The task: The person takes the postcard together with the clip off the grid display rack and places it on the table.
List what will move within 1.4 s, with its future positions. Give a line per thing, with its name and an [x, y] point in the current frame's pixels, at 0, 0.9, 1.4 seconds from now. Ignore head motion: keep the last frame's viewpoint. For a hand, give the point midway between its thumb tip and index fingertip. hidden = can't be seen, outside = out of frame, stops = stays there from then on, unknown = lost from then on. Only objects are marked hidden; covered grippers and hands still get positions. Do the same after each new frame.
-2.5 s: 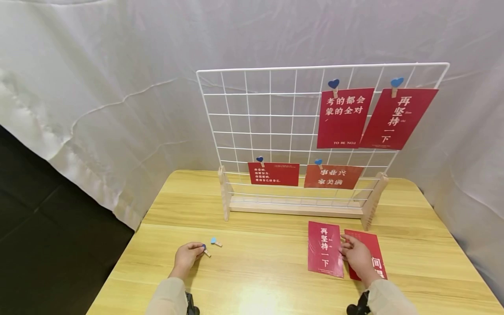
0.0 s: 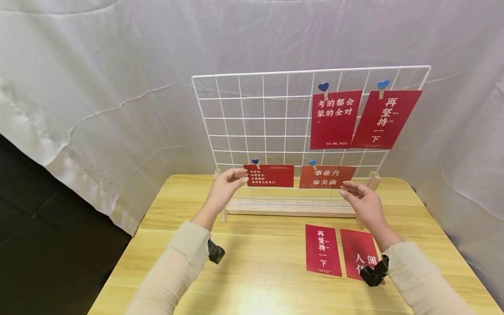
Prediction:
left hand: [249, 175] [296, 131] [312, 101]
right hand: [345, 189] [347, 151] [350, 133]

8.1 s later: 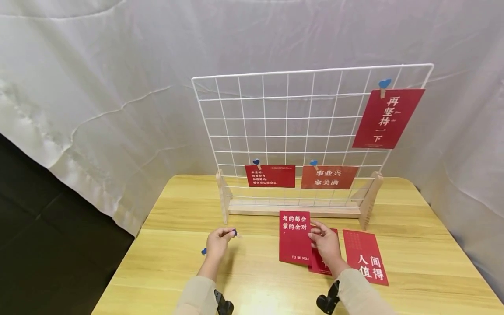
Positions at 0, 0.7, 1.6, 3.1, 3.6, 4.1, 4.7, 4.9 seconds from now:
red postcard reading 考的都会 蒙的全对: [295, 238] [291, 242] [290, 247] stops
dark blue heart clip: [235, 233] [221, 253] [200, 262] [198, 262] hidden hidden hidden hidden
left hand: [236, 231] [221, 249] [200, 259] [222, 216] [249, 192] [278, 166] [317, 130] [334, 118]
right hand: [311, 226] [307, 231] [305, 236] [318, 218] [338, 195] [360, 170] [384, 147] [392, 139]

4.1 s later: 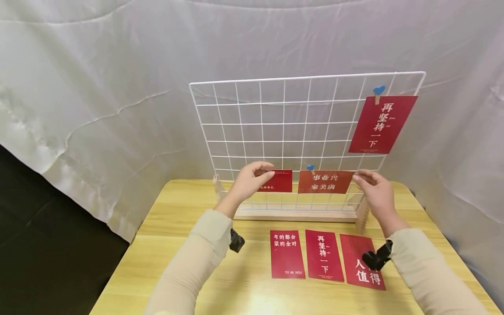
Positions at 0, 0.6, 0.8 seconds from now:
left hand: [275, 171] [314, 135] [331, 123]
right hand: [356, 174] [379, 151] [387, 144]

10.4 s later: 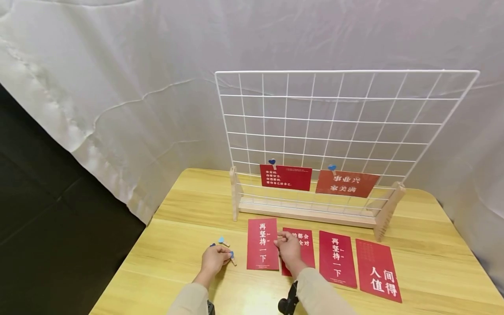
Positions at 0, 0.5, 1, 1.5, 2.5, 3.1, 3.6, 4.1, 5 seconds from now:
left hand: [233, 254] [233, 252] [233, 250] [231, 240] [249, 209] [265, 181] [274, 162] stops
right hand: [277, 237] [278, 239] [278, 240] [281, 235] [302, 206] [311, 190] [313, 182] [311, 179] [310, 178]

